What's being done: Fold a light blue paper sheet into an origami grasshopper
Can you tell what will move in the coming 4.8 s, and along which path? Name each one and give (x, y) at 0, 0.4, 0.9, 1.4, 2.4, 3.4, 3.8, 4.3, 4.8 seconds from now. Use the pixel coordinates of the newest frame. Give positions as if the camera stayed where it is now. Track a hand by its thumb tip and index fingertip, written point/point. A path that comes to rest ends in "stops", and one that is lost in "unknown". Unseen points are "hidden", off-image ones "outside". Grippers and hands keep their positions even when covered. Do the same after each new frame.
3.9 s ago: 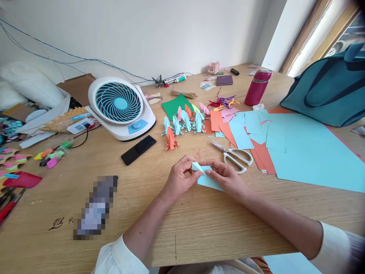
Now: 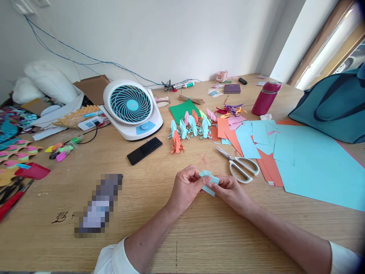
folded light blue paper: (209, 181) (210, 182) (210, 182) (210, 182) (210, 183) (210, 179) (204, 174) (200, 170) (204, 177)
left hand: (211, 177)/(204, 185) (211, 176)/(204, 183) (208, 174)/(202, 187) (213, 179)/(209, 182) (206, 171)/(205, 182) (210, 177)/(207, 180) (204, 170)/(202, 174) (202, 167)/(199, 174) (208, 171)/(204, 177)
right hand: (208, 184)/(208, 194) (209, 183)/(212, 195) (208, 183)/(215, 195) (208, 183)/(215, 195) (206, 185)/(213, 195) (207, 180)/(216, 191) (207, 183)/(206, 193) (204, 187)/(205, 195) (215, 173)/(227, 186)

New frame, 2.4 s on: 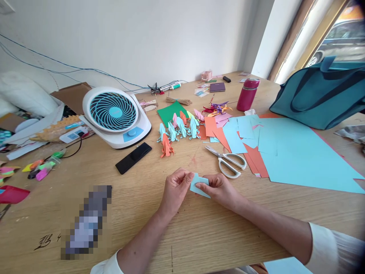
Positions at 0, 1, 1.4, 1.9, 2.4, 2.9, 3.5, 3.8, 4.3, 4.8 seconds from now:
folded light blue paper: (199, 184) (199, 179) (193, 176) (189, 172) (193, 178) (201, 186) (198, 178) (198, 177) (202, 197) (204, 201)
left hand: (194, 173)/(195, 184) (199, 177)/(196, 181) (193, 171)/(192, 175) (190, 169)/(188, 176) (196, 173)/(194, 178) (206, 182)/(203, 187) (198, 179)/(193, 170) (195, 179)/(198, 179) (198, 191)/(205, 189) (199, 197)/(202, 200)
right hand: (195, 186)/(204, 195) (196, 181)/(206, 191) (195, 184)/(197, 194) (194, 188)/(197, 196) (204, 173)/(216, 184) (199, 177)/(207, 182) (200, 175)/(204, 179) (204, 176)/(203, 168) (208, 192)/(208, 193) (212, 197)/(210, 195)

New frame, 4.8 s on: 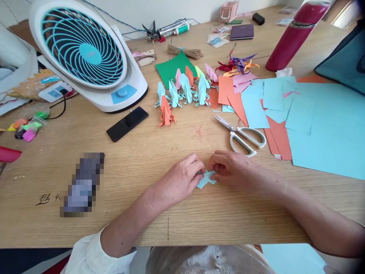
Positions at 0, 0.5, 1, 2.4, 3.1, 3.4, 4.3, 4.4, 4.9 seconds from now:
left hand: (201, 174)/(204, 178) (201, 175)/(203, 177) (196, 177)/(200, 179) (196, 192)/(207, 182) (200, 187)/(207, 182) (204, 179)/(206, 181) (204, 177)/(204, 181) stops
right hand: (216, 175)/(213, 173) (210, 175)/(211, 176) (215, 175)/(212, 179) (232, 190)/(218, 185) (221, 184)/(215, 183) (217, 182)/(215, 184) (215, 176)/(218, 183) (215, 176)/(219, 182) (224, 182)/(215, 183)

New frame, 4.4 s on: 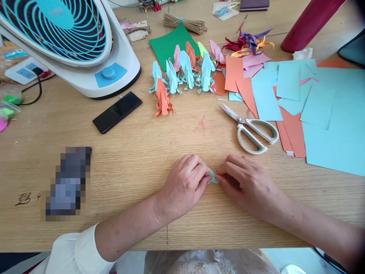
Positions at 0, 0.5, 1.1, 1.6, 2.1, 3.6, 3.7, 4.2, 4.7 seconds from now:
left hand: (208, 177)/(208, 180) (208, 175)/(209, 179) (208, 174)/(208, 179) (207, 174)/(208, 178) (204, 175)/(210, 177) (206, 173)/(209, 170) (205, 173)/(209, 171) (201, 174)/(211, 175) (209, 176)/(211, 176)
right hand: (220, 175)/(224, 182) (231, 182)/(220, 183) (232, 190)/(218, 183) (232, 190)/(217, 184) (229, 190)/(222, 188) (231, 192)/(224, 190) (230, 191)/(224, 190) (233, 189)/(223, 185) (222, 178)/(218, 179)

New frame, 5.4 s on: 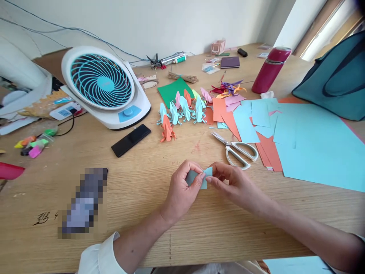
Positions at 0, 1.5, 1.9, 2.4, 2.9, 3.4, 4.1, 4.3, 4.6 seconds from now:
folded light blue paper: (200, 177) (205, 175) (203, 170) (204, 170) (206, 171) (206, 171) (212, 183) (213, 182) (208, 182)
left hand: (203, 173)/(202, 176) (201, 166)/(195, 164) (201, 166)/(194, 164) (208, 174)/(201, 174) (209, 172)/(202, 173) (205, 170)/(201, 177) (204, 181)/(204, 183) stops
right hand: (204, 179)/(209, 185) (201, 176)/(203, 172) (203, 175)/(206, 182) (206, 175)/(208, 175) (207, 174)/(209, 181) (209, 172)/(214, 180) (214, 183)/(214, 187) (215, 180)/(210, 172) (214, 182)/(213, 189)

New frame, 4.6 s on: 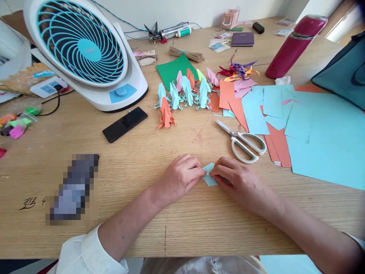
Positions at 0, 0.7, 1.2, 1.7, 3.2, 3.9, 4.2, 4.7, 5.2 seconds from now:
left hand: (203, 174)/(205, 176) (198, 173)/(200, 177) (195, 173)/(196, 177) (194, 172)/(195, 175) (192, 172)/(195, 175) (192, 184)/(201, 175) (194, 184)/(202, 176) (195, 185)/(204, 176) (194, 187)/(203, 174)
right hand: (215, 175)/(213, 182) (209, 174)/(208, 179) (209, 174)/(208, 178) (207, 172)/(208, 177) (214, 179)/(205, 180) (219, 183)/(213, 188) (223, 186)/(214, 190) (222, 185)/(214, 187) (221, 187)/(213, 185)

